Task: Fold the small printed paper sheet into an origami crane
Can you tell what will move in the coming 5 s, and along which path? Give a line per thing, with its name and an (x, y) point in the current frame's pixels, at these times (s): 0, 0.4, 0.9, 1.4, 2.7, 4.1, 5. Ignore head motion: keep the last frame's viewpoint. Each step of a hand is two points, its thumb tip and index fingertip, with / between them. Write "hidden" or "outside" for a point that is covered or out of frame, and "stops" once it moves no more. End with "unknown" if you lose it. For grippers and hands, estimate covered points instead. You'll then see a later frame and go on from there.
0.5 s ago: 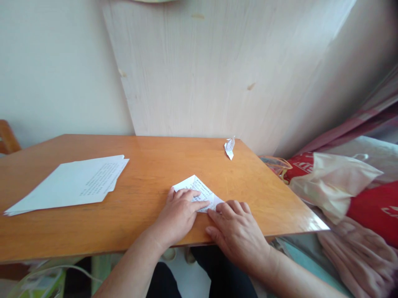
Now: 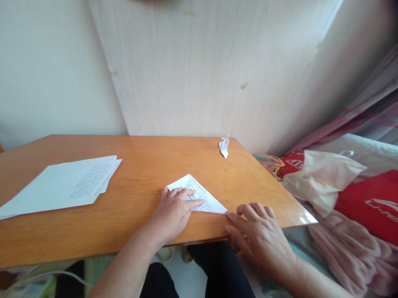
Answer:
small folded printed paper: (195, 195) (195, 194) (195, 195) (195, 197) (198, 208) (197, 215) (191, 207)
left hand: (189, 207)/(205, 203) (190, 206)/(205, 204) (205, 206)/(203, 202) (186, 207)/(183, 196) (197, 224)/(199, 225) (181, 221)/(185, 215) (179, 220)/(185, 218)
right hand: (230, 228)/(228, 220) (220, 226)/(215, 218) (215, 228)/(215, 223) (217, 228)/(214, 220) (266, 213)/(260, 194) (222, 240)/(211, 233) (206, 196)/(209, 202)

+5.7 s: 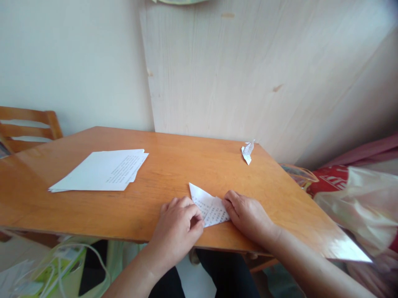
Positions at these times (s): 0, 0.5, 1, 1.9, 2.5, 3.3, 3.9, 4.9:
left hand: (198, 221)/(199, 225) (200, 223)/(211, 215) (200, 224)/(213, 217) (200, 224)/(212, 217) (199, 224)/(213, 217) (199, 225)/(215, 220) (200, 224)/(213, 219) (205, 221)/(215, 217)
right hand: (226, 201)/(229, 207) (224, 201)/(227, 206) (225, 202)/(228, 205) (225, 201)/(226, 203) (219, 203)/(217, 202) (230, 205)/(220, 194) (223, 221)/(219, 216) (215, 241)/(211, 223)

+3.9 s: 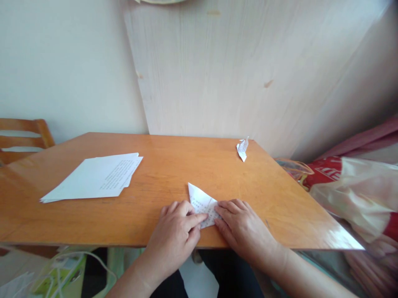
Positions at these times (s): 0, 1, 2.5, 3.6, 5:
right hand: (218, 219)/(214, 215) (211, 241)/(206, 223) (243, 212)/(243, 215) (217, 220)/(216, 223) (228, 218)/(232, 217)

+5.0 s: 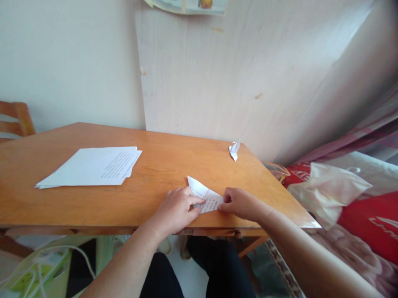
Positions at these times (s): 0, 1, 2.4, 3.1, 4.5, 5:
small folded printed paper: (205, 197) (205, 206) (207, 223) (202, 234) (209, 219) (220, 222)
left hand: (200, 208)/(207, 202) (193, 216)/(195, 218) (186, 220)/(184, 224) (189, 221)/(187, 227) (189, 222)/(189, 208) (209, 243)/(203, 214)
right hand: (222, 207)/(226, 206) (220, 209)/(221, 205) (221, 229)/(224, 232) (227, 235)/(221, 228) (233, 230)/(228, 233) (235, 226)/(232, 227)

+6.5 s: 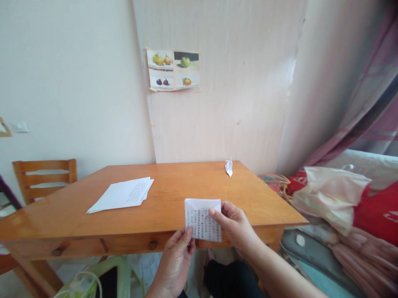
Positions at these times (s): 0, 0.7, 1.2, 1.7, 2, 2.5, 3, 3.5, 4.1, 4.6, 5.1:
small folded printed paper: (203, 220) (208, 220) (202, 203) (200, 205) (199, 204) (206, 207) (203, 217) (198, 222) (204, 234) (213, 239) (214, 240)
left hand: (193, 230)/(193, 232) (198, 231)/(198, 241) (196, 222)/(198, 226) (201, 223)/(200, 223) (197, 221)/(196, 223) (204, 222)/(202, 224) (184, 219)/(183, 226) (198, 232)/(200, 228) (207, 242)/(206, 229) (215, 247)/(215, 232) (215, 248)/(216, 234)
right hand: (212, 210)/(209, 212) (216, 203)/(217, 213) (200, 220)/(197, 226) (215, 205)/(208, 210) (225, 205)/(212, 207) (209, 220)/(207, 225) (203, 234)/(200, 237) (198, 242)/(197, 247) (212, 239)/(205, 233) (215, 233)/(211, 232) (220, 219)/(225, 227)

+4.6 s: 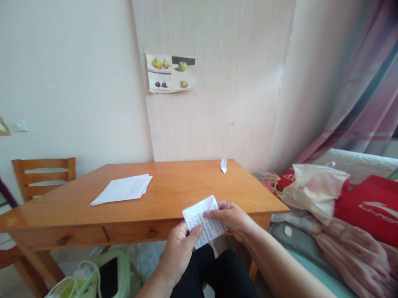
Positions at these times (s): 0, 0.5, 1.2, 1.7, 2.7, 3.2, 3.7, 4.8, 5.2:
small folded printed paper: (204, 221) (205, 222) (205, 224) (202, 209) (200, 187) (201, 192) (199, 195) (201, 191) (201, 192)
left hand: (205, 226)/(206, 216) (206, 226)/(207, 218) (205, 227)/(207, 218) (188, 206)/(184, 201) (193, 183)/(193, 181) (193, 184)/(195, 184) (191, 189)/(193, 188) (196, 189)/(200, 190) (193, 191)/(198, 192)
right hand: (206, 214)/(203, 216) (211, 205)/(215, 212) (210, 205)/(215, 214) (215, 206)/(219, 209) (219, 191)/(221, 195) (209, 179)/(209, 182) (207, 184)/(204, 184) (210, 186)/(206, 186) (213, 189)/(208, 188)

